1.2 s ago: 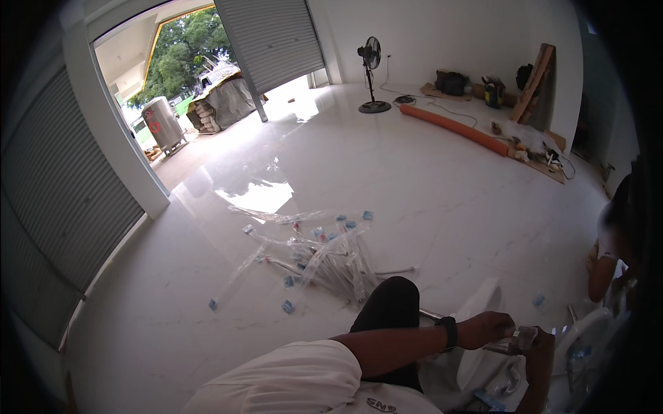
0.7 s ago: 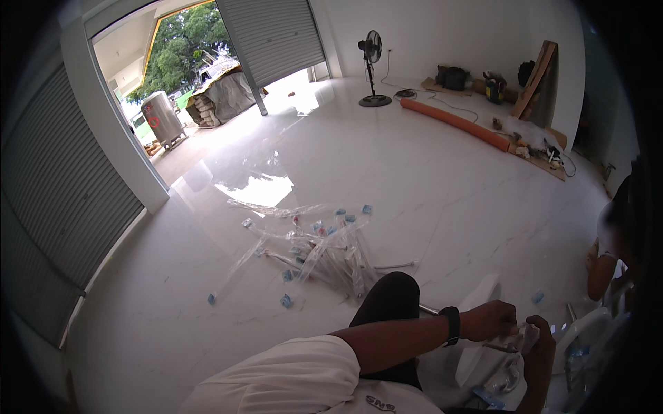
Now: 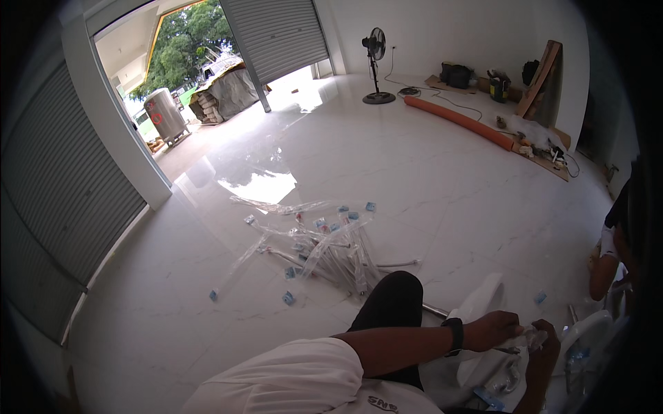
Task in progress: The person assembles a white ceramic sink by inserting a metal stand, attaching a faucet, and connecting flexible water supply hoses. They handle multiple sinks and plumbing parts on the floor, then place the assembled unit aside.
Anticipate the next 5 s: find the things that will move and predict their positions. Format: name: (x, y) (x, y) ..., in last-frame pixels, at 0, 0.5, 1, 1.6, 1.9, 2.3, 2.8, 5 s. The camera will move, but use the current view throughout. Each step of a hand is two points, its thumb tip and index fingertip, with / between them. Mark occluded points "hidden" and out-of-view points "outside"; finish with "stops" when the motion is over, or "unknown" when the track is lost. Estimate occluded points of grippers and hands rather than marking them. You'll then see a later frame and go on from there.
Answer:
flexible braided metal hose: (512, 349) (510, 349) (514, 350) (518, 351) (523, 347) (524, 347) (533, 334) (586, 331)
left hand: (520, 328)/(510, 333) (521, 328)/(514, 330) (521, 336)/(510, 338) (515, 340)/(507, 343) (522, 330)/(513, 333) (519, 337)/(514, 335) (517, 332)/(505, 334) (523, 326)/(511, 334)
right hand: (531, 336)/(537, 325) (532, 341)/(540, 349) (526, 341)/(534, 331) (504, 369)/(521, 338) (521, 341)/(524, 329) (526, 336)/(524, 331) (557, 332)/(555, 324) unknown

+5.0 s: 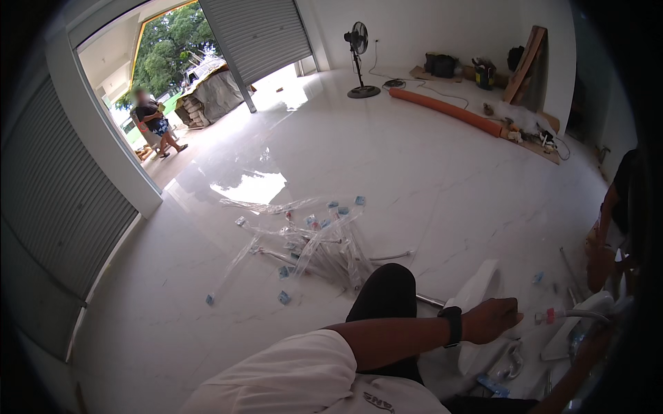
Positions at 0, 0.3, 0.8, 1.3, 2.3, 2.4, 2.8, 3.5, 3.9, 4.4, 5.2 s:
flexible braided metal hose: (586, 314) (581, 316) (561, 337) (525, 361) (505, 356) (506, 356) (509, 355) (509, 351) (510, 349) (508, 338) (511, 343)
clear plastic hose wrapper: (523, 320) (519, 323) (480, 289) (480, 289) hidden hidden hidden hidden hidden hidden hidden
left hand: (521, 313)/(509, 322) (533, 312)/(533, 299) (541, 325)/(558, 296) (540, 340)/(546, 322) (525, 313)/(524, 305) (524, 309)/(523, 302) (523, 307)/(519, 304) (518, 307)/(513, 304) (522, 310)/(516, 307) (521, 300)/(516, 304) (533, 305)/(521, 314)
right hand: (604, 324)/(615, 314) (595, 326)/(602, 315) (579, 310)/(560, 331) (544, 341)/(548, 322) (525, 325)/(532, 310) (525, 327)/(531, 311) (529, 321)/(533, 312) (527, 317)/(534, 306) (525, 321)/(537, 306) (513, 328)/(527, 312) (524, 322)/(534, 311)

